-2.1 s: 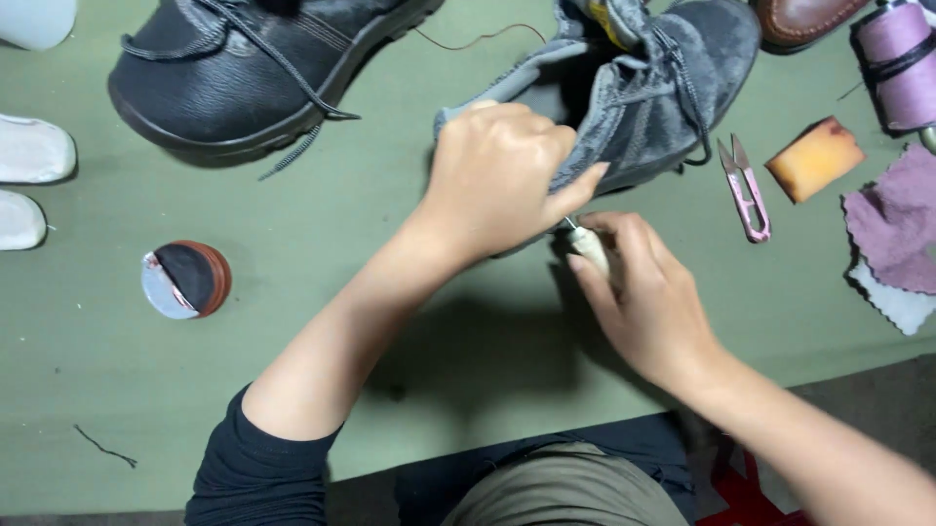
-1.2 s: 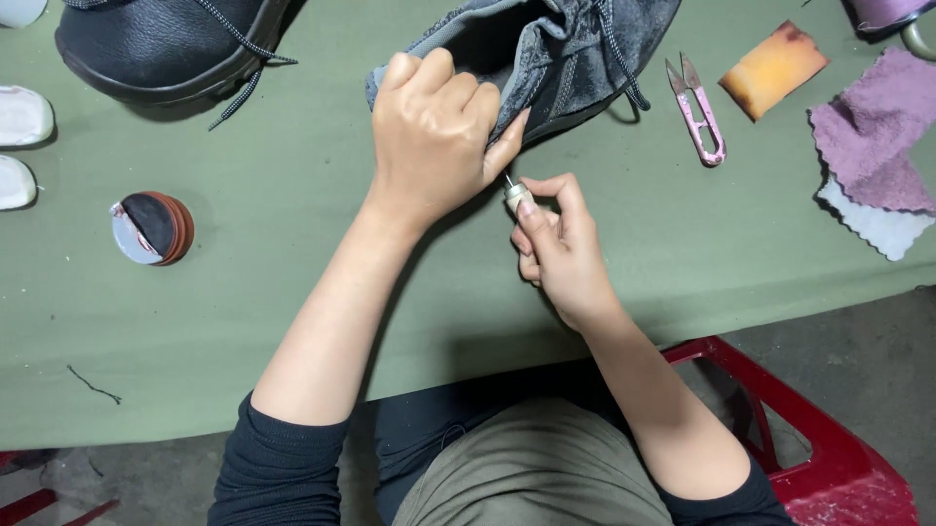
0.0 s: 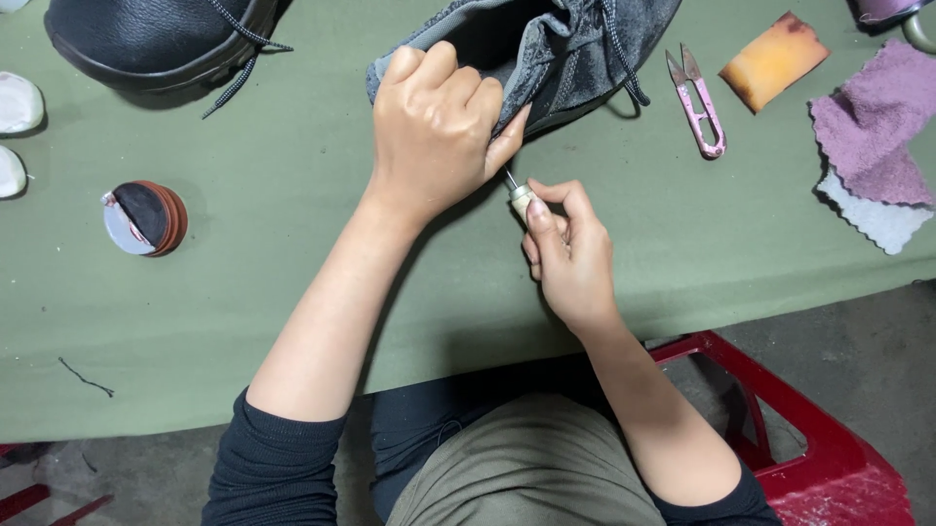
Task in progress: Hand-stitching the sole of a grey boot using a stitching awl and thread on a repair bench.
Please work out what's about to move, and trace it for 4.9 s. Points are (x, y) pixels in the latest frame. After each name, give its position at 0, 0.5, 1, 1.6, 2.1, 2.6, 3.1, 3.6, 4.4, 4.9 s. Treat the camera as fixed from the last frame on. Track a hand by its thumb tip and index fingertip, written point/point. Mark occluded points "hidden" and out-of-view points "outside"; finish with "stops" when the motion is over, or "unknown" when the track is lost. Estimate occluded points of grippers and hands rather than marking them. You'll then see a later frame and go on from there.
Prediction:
worn grey lace-up boot: (550, 44) (547, 45) (553, 44) (556, 45) (559, 37) (564, 36) (582, 77) (584, 85) (577, 91) (575, 86)
left hand: (526, 94)/(469, 126) (526, 95)/(469, 126) (530, 97)/(471, 131) (530, 98)/(474, 128) (538, 134)/(476, 128) (477, 136)/(452, 152) (481, 200)/(490, 233) (466, 203)/(457, 240) (461, 219)/(469, 226) (452, 218)/(460, 233)
right hand: (535, 204)/(526, 200) (540, 210)/(530, 202) (531, 220)/(530, 201) (533, 225)/(532, 205) (535, 233)/(536, 204) (520, 177)/(504, 137) (557, 234)/(540, 212) (527, 214)/(543, 247) (527, 242)/(531, 214) (529, 243)/(528, 214)

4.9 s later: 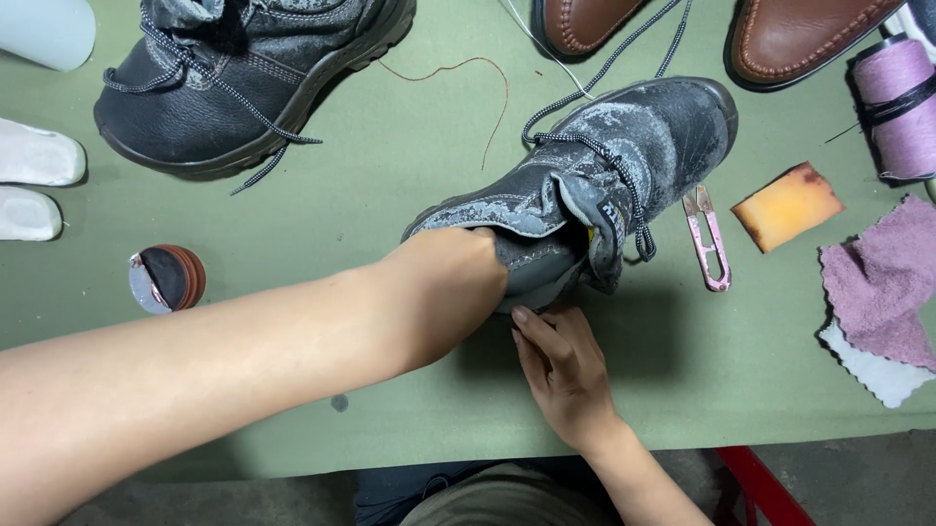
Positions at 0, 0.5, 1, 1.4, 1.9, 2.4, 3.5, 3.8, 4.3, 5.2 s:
worn grey lace-up boot: (582, 193) (571, 187) (544, 177) (541, 182) (561, 174) (469, 182) (542, 193) (542, 188) (540, 186) (532, 172)
left hand: (451, 299)/(457, 315) (466, 283)/(465, 301) (460, 305)/(464, 302) (444, 317)/(445, 322) (414, 367)/(430, 339) (435, 313)/(442, 306) (499, 289)/(486, 309) (471, 294)/(461, 309) (466, 320)/(461, 323) (459, 297)/(460, 299)
right hand: (522, 335)/(520, 319) (527, 337)/(555, 293) (538, 309)/(543, 295) (552, 311)/(562, 322) (571, 321)/(581, 338) (527, 308)/(527, 306) (529, 337)/(505, 321) (522, 333)/(496, 314) (518, 334)/(501, 310) (520, 316)/(530, 287)

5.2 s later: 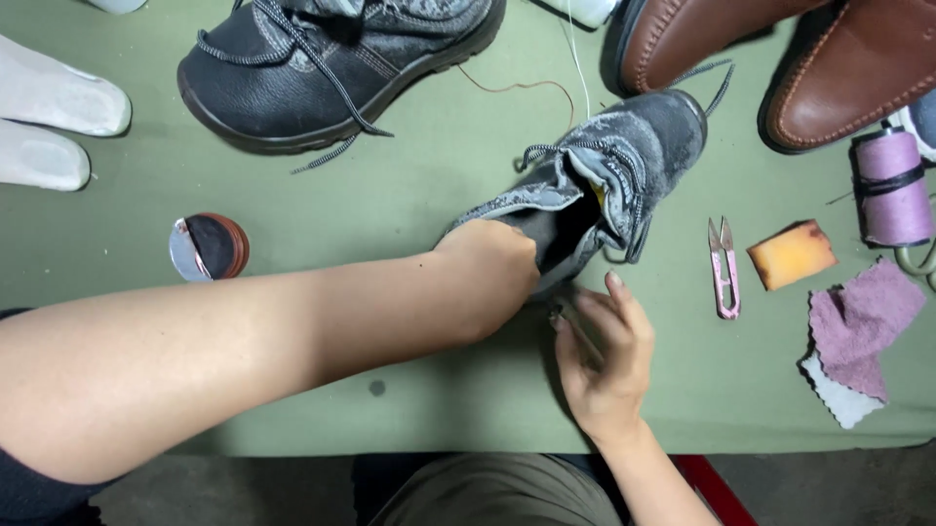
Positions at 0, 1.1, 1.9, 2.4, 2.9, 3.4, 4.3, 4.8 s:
worn grey lace-up boot: (582, 193) (585, 198) (579, 227) (581, 221) (582, 218) (575, 208) (561, 191) (554, 197)
wooden-handled stitching awl: (579, 333) (559, 341) hidden hidden hidden hidden (513, 316) (513, 318)
left hand: (497, 298)/(496, 300) (473, 282)/(479, 309) (496, 349)/(499, 353) (493, 341)/(502, 351) (491, 341)/(500, 355) (547, 338)/(515, 304) (493, 259)/(483, 277) (476, 312)/(469, 325)
right hand: (564, 323)/(583, 298) (539, 338)/(583, 302) (548, 338)/(557, 328) (549, 332)/(557, 323) (554, 329)/(563, 324) (543, 312)/(554, 287) (512, 316)/(508, 282) (510, 325)/(508, 306)

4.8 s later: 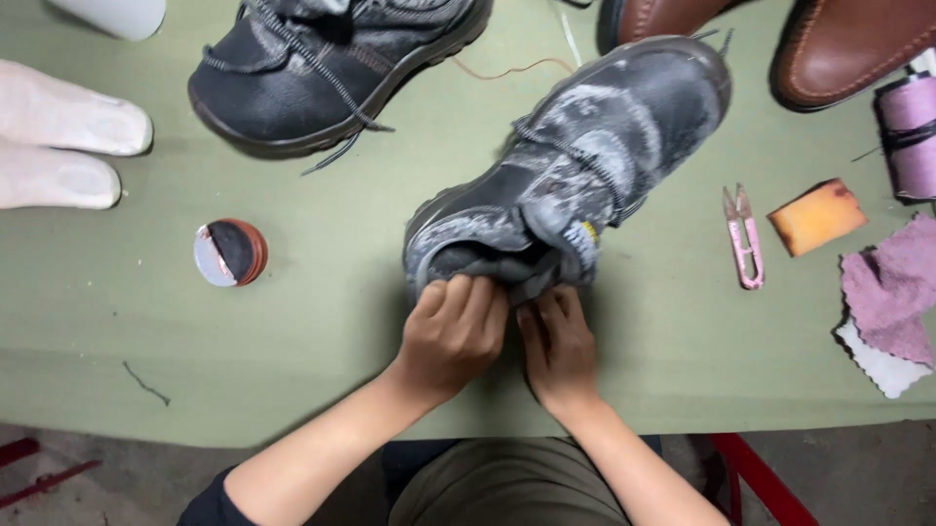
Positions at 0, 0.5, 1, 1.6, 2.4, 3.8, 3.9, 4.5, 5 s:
worn grey lace-up boot: (563, 178) (554, 177) (548, 154) (571, 166) (561, 164) (547, 156) stops
wooden-handled stitching awl: (531, 304) (528, 305) (516, 284) (527, 300) (527, 304) (614, 327) stops
left hand: (490, 297)/(486, 312) (489, 273)/(485, 295) (493, 252)/(469, 248) (493, 251)/(474, 240) (495, 249)/(487, 235) (483, 214)/(418, 178) (484, 213)/(419, 174) stops
right hand: (528, 311)/(526, 293) (525, 305)/(524, 296) (523, 294)/(513, 266) (525, 306)/(525, 272) (532, 308)/(522, 280) (513, 266)/(523, 258) (498, 251)/(510, 240) (501, 233)/(505, 237) (572, 267)/(558, 260)

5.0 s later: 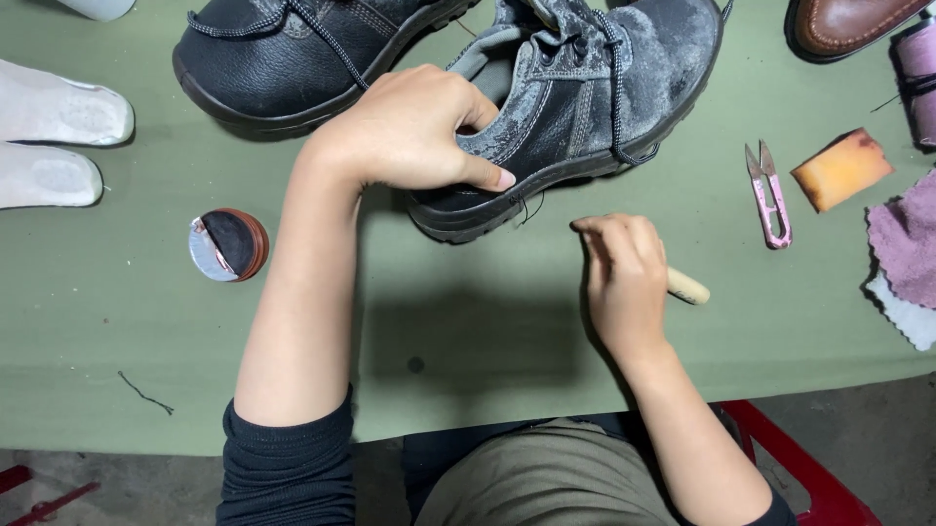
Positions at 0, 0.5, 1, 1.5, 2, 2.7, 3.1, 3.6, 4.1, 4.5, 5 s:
worn grey lace-up boot: (570, 105) (570, 105) (568, 101) (569, 100) (566, 98) (564, 100) (559, 101) (561, 100) (602, 170) (593, 164) (541, 141)
wooden-handled stitching awl: (676, 282) (676, 282) (676, 282) (676, 282) (676, 282) (676, 282) (676, 282) (676, 282) (801, 315) (768, 348) (757, 312)
black stitching thread: (531, 210) (533, 212) (517, 200) (514, 200) (511, 205) (523, 204) (525, 202) (685, 264) stops
left hand: (505, 184)/(439, 132) (504, 182)/(441, 124) (504, 182)/(440, 130) (501, 181)/(441, 136) (501, 180)/(441, 134) (500, 178)/(440, 137) (499, 178)/(435, 128) (496, 174)/(433, 115) (565, 238)/(556, 242) (588, 246)/(570, 268) (550, 248)/(489, 216)
right hand: (593, 233)/(578, 228) (549, 225)/(542, 223) (539, 196)/(531, 201) (532, 192)/(527, 201) (530, 198)/(526, 201) (533, 230)/(554, 217) (540, 197)/(542, 201) (589, 241)/(623, 204) (759, 312)/(761, 286) (682, 332)/(676, 305) (666, 293)/(656, 273)

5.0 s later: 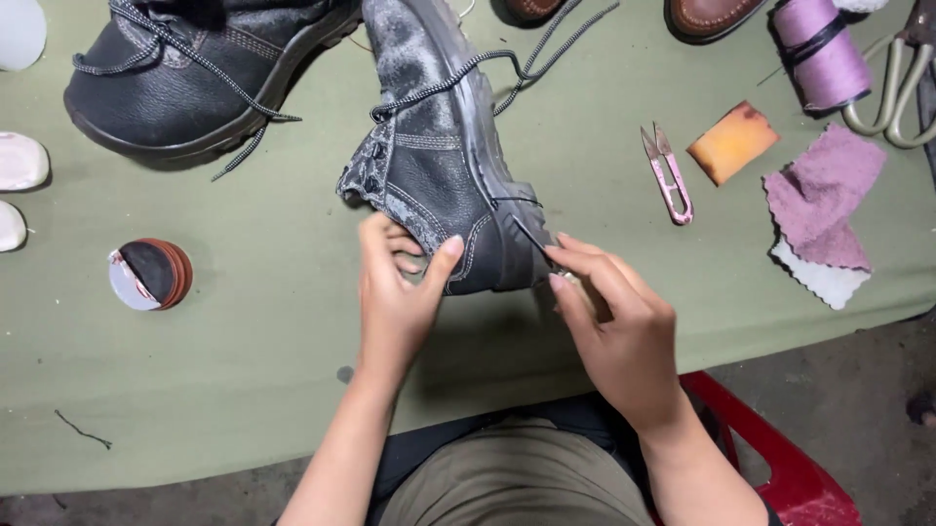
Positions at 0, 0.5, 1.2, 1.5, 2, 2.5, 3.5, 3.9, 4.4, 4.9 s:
wooden-handled stitching awl: (570, 278) (547, 219) (545, 225) (538, 224) (547, 220) (545, 214) (517, 203) (519, 165) (515, 145) (514, 140)
left hand: (458, 244)/(402, 220) (499, 215)/(471, 202) (475, 203)/(473, 206) (473, 205)/(472, 201) (474, 208)/(477, 207) stops
right hand: (561, 276)/(549, 257) (559, 227)/(548, 208) (557, 264)/(543, 242) (553, 266)/(538, 242) (559, 264)/(546, 240) (550, 259)/(538, 238) (554, 234)/(548, 224) (584, 178)/(567, 182) (574, 169)/(549, 179) (568, 168)/(546, 175)

